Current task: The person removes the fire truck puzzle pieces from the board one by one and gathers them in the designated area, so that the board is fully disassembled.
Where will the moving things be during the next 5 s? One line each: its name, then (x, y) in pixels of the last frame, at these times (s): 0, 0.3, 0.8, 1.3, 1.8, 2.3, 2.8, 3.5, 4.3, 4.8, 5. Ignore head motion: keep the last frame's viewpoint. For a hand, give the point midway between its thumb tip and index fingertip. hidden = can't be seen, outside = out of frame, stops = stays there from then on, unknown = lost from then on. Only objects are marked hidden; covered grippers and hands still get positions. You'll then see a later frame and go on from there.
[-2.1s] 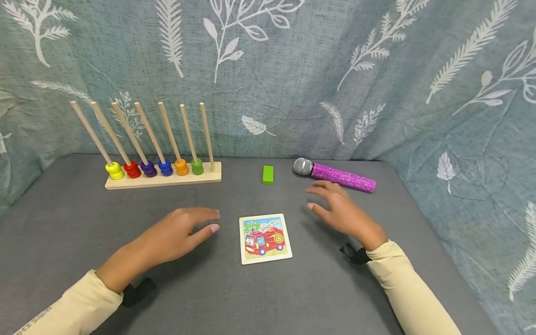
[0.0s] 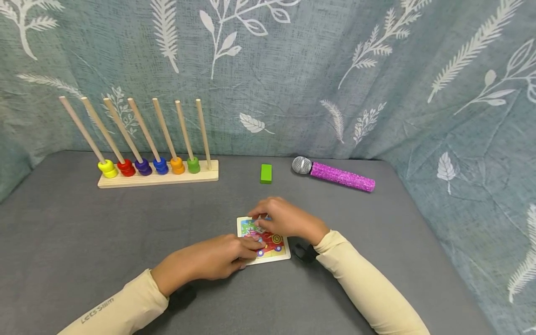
blue and green corner puzzle piece: (247, 225) (247, 225) (246, 227) (246, 226) (248, 224) (250, 221) (265, 213) (285, 202) (301, 200) stops
right hand: (242, 218) (241, 218) (238, 221) (239, 220) (239, 218) (241, 214) (255, 206) (276, 195) (290, 194) stops

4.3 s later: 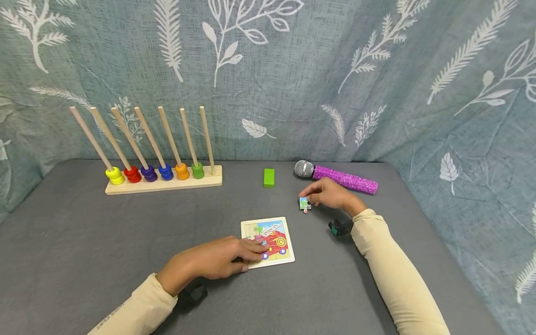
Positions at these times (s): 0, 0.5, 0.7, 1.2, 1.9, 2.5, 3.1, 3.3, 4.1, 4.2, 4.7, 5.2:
right hand: (293, 198) (294, 199) (294, 200) (299, 197) (285, 198) (271, 208) (254, 216) (249, 219) (245, 221) (245, 221) (244, 226) (245, 227)

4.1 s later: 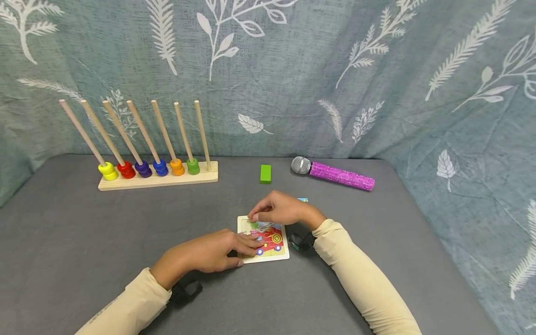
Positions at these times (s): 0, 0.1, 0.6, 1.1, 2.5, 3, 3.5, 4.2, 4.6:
blue puzzle piece with green tab: (260, 225) (260, 225) hidden hidden (261, 221) (260, 222) (263, 221) (268, 218) (276, 214)
right hand: (241, 217) (241, 218) (240, 222) (241, 224) (250, 216) (251, 221) (255, 220) (259, 214) (267, 210)

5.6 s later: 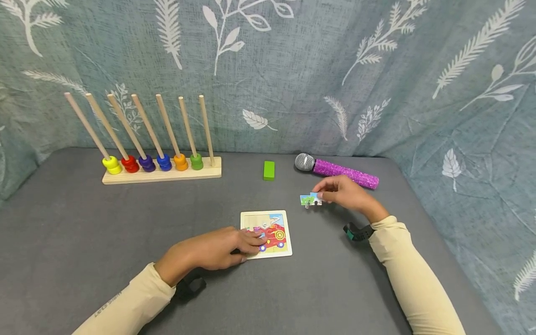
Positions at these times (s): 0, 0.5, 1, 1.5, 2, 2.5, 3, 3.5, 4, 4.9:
right hand: (305, 194) (311, 194) (312, 195) (311, 195) (310, 194) (311, 191) (305, 191) (294, 196) (282, 202) (265, 216)

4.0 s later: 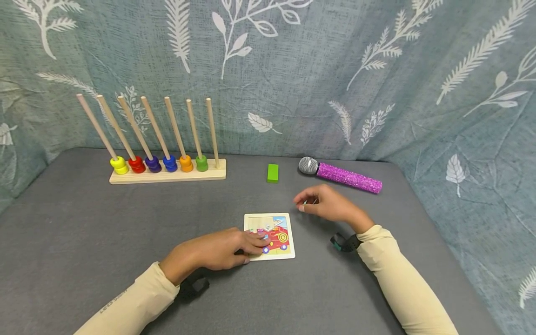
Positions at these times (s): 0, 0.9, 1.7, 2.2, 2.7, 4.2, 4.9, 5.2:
right hand: (286, 205) (269, 218) stops

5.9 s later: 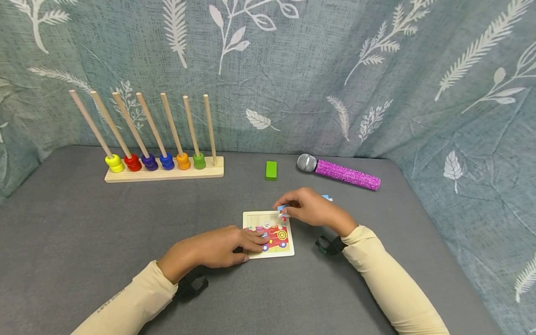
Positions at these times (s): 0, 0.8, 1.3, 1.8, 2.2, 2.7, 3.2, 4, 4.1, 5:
blue puzzle piece with red tab: (283, 212) (298, 203) (311, 200) (325, 196) (333, 194) (339, 197) (338, 198) (338, 201) (338, 201) hidden
left hand: (248, 251) (248, 251) (247, 251) (247, 251) (247, 251) (247, 251) (247, 252) (248, 251) (248, 251) (240, 227)
right hand: (269, 209) (285, 198) (299, 194) (312, 190) (320, 188) (325, 192) (325, 193) (319, 191) (317, 190) (294, 200)

